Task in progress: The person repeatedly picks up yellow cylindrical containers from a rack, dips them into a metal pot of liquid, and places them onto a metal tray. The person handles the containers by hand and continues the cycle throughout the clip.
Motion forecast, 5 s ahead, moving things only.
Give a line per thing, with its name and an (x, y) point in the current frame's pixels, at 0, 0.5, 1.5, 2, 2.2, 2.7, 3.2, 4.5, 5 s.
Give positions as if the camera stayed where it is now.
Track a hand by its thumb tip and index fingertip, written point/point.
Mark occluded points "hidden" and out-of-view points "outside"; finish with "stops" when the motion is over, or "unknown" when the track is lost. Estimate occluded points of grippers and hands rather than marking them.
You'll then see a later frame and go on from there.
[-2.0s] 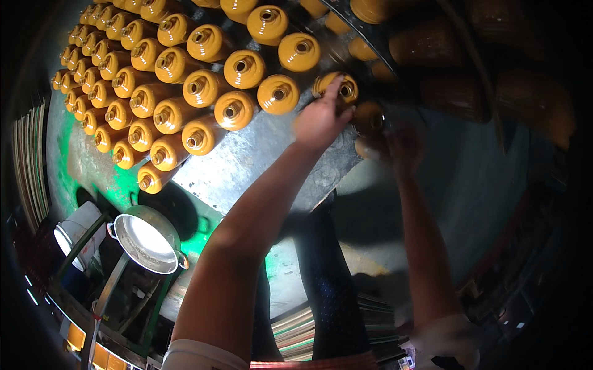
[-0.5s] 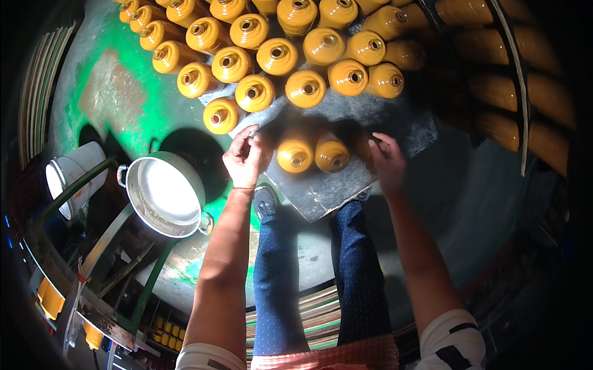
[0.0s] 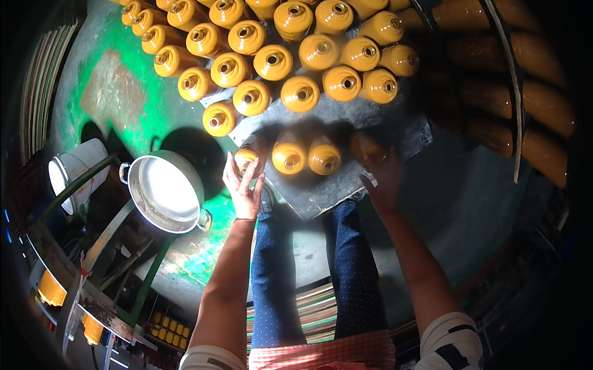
yellow bottle: (247, 159) (253, 152) (162, 318) (131, 309) (124, 304) (159, 342) (165, 353) (97, 317) (98, 305)
yellow bottle: (369, 148) (376, 140) (213, 333) (156, 349) (168, 339) (280, 358) (287, 346) (95, 305) (85, 304)
left hand: (261, 175)/(257, 157) (268, 168)/(268, 154) (137, 310)/(136, 297) (132, 305)/(129, 285) (123, 307)/(121, 285) (132, 332)/(141, 336) (142, 347)/(147, 350) (102, 321)/(92, 314) (97, 309)/(89, 304)
right hand: (363, 174)/(366, 157) (374, 147)/(382, 130) (179, 312)/(174, 317) (116, 325)/(117, 322) (131, 321)/(128, 316) outside (268, 351)/(248, 350) (100, 314)/(89, 312) (150, 341)/(142, 341)

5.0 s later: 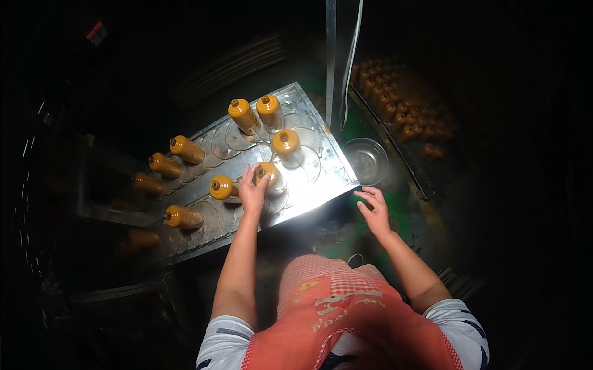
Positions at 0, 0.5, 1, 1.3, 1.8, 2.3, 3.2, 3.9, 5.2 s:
yellow bottle: (269, 177) (240, 176) (240, 176) hidden hidden hidden hidden hidden hidden
yellow bottle: (403, 128) (403, 128) (403, 128) (403, 128) (398, 124) (395, 125) (356, 165) (366, 156) (405, 130)
yellow bottle: (415, 116) (415, 116) (415, 116) (415, 116) (408, 117) (411, 116) (392, 148) (402, 157) (427, 138)
left hand: (266, 177)/(259, 166) (357, 210)/(358, 208) (382, 159)/(382, 153) (393, 144)/(395, 138) (399, 137)/(403, 129) (391, 136)/(388, 128) (340, 167)/(349, 164) (361, 159)/(362, 162) (419, 148)/(422, 143)
right hand: (358, 206)/(356, 195) (422, 241)/(423, 233) (420, 235)/(420, 232) (423, 167)/(425, 157) (405, 131)/(401, 121) (411, 129)/(410, 121) (380, 157)/(372, 160) (395, 162)/(386, 166) (424, 151)/(422, 142)

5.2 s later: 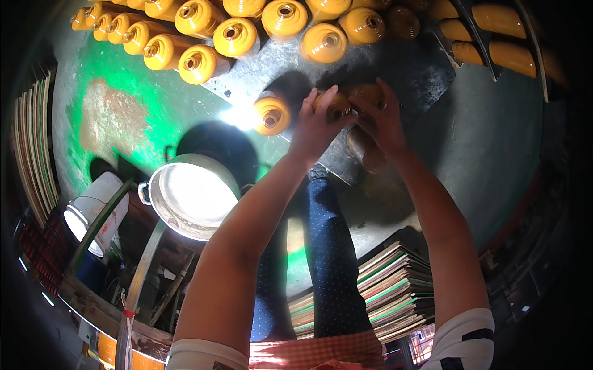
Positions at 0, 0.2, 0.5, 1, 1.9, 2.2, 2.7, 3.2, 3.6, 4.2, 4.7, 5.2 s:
yellow bottle: (332, 107) (341, 118) (279, 230) (188, 277) (219, 268) (303, 187) (335, 147) (338, 140) stops
yellow bottle: (368, 98) (376, 96) (380, 163) (249, 277) (315, 243) (397, 122) (391, 107) stops
yellow bottle: (201, 64) (201, 64) (201, 64) (201, 64) (201, 64) (201, 64) (201, 64) (210, 62) (190, 164) (189, 286) (178, 289) (253, 228)
yellow bottle: (324, 43) (324, 43) (324, 43) (324, 43) (324, 43) (324, 43) (324, 43) (331, 45) (337, 85) (235, 285) (220, 305) (346, 224)
left hand: (345, 126)/(352, 110) (345, 140)/(357, 130) (258, 241)/(253, 208) (174, 253)/(184, 243) (203, 250)/(217, 236) (305, 190)/(301, 165) (333, 164)/(343, 154) (236, 75)/(229, 51) (181, 179)/(164, 159) (173, 264)/(182, 252) (172, 263)/(180, 257) (234, 221)/(233, 202)
right hand: (362, 120)/(355, 98) (376, 110)/(376, 88) (401, 173)/(404, 140) (241, 252)/(231, 248) (327, 216)/(313, 202) (407, 133)/(418, 113) (386, 121)/(389, 103) (321, 63)/(317, 40) (364, 101)/(366, 66) (227, 248)/(217, 247) (206, 270)/(198, 268) (357, 224)/(362, 210)

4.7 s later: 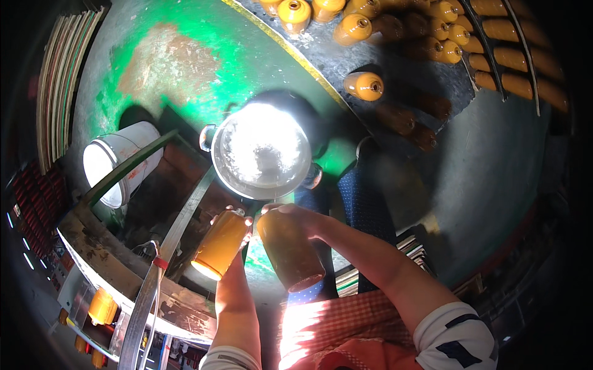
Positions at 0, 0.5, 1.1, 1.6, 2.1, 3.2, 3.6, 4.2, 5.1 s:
yellow bottle: (421, 137) (421, 137) (421, 137) (421, 137) (417, 128) (365, 320) (300, 344) (109, 314) (110, 341)
yellow bottle: (364, 86) (364, 86) (364, 86) (364, 86) (353, 79) outside (239, 361) (113, 314) (115, 342)
yellow bottle: (221, 244) (328, 173) (355, 113) (368, 103) (334, 111) (266, 330) (254, 363) (135, 323) (118, 343)
yellow bottle: (290, 250) (394, 185) (413, 154) (419, 150) (403, 156) (367, 334) (322, 361) (137, 346) (111, 337)
left hand: (215, 215)/(231, 206) (312, 164)/(311, 148) (356, 130)/(364, 122) (374, 100)/(381, 89) (347, 93)/(345, 81) outside/(272, 367) (239, 355)/(231, 350) (113, 310)/(108, 304) (136, 344)/(133, 338)
right hand: (274, 213)/(263, 212) (401, 187)/(405, 175) (401, 160)/(408, 151) (423, 139)/(428, 135) (405, 139)/(409, 134) (374, 311)/(376, 311) (312, 337)/(308, 338) (113, 314)/(105, 305) (235, 351)/(228, 347)

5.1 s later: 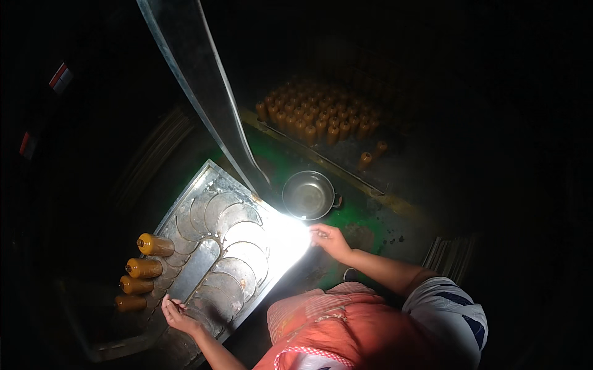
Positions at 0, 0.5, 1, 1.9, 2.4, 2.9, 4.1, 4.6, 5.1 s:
yellow bottle: (306, 139) (306, 139) (306, 139) (305, 165) (289, 210) (293, 202) (144, 275) (149, 280) (149, 280)
yellow bottle: (359, 123) (359, 123) (359, 123) (344, 148) (340, 194) (352, 186) (157, 248) (161, 258) (161, 258)
left hand: (165, 301)/(166, 294) (298, 192)/(296, 186) (314, 149)/(309, 138) (302, 143)/(297, 141) (288, 186)/(300, 185) (298, 185)/(313, 183) (158, 279)/(146, 275) (243, 289)/(239, 283) (323, 207)/(323, 203)
right hand: (311, 236)/(305, 229) (365, 176)/(363, 166) (354, 153)/(353, 141) (346, 136)/(343, 129) (338, 179)/(329, 182) (343, 172)/(336, 176) (170, 255)/(157, 248) (243, 258)/(232, 254) (380, 188)/(378, 182)

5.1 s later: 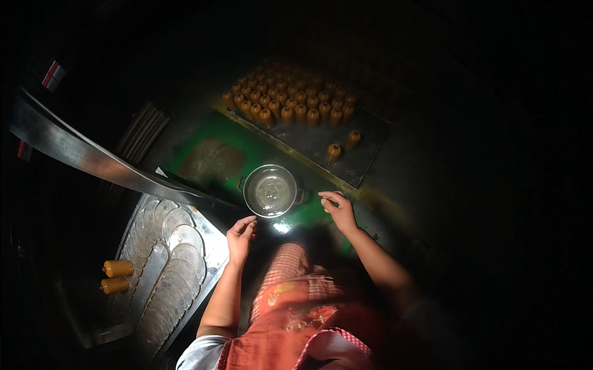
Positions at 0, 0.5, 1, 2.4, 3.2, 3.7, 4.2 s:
yellow bottle: (313, 117) (313, 117) (310, 110) (229, 174) (121, 272) (119, 272) (114, 285)
yellow bottle: (348, 111) (348, 111) (347, 102) (275, 123) (160, 253) (122, 257) (118, 271)
left hand: (253, 222)/(254, 218) (305, 143)/(303, 130) (314, 121)/(315, 109) (230, 175)/(241, 165) (125, 269)/(116, 264) (136, 270)/(124, 263) (209, 262)/(202, 251)
right hand: (322, 202)/(320, 195) (373, 170)/(375, 161) (343, 112)/(343, 106) (282, 126)/(264, 137) (179, 228)/(176, 214) (140, 261)/(128, 256) (269, 236)/(264, 231)

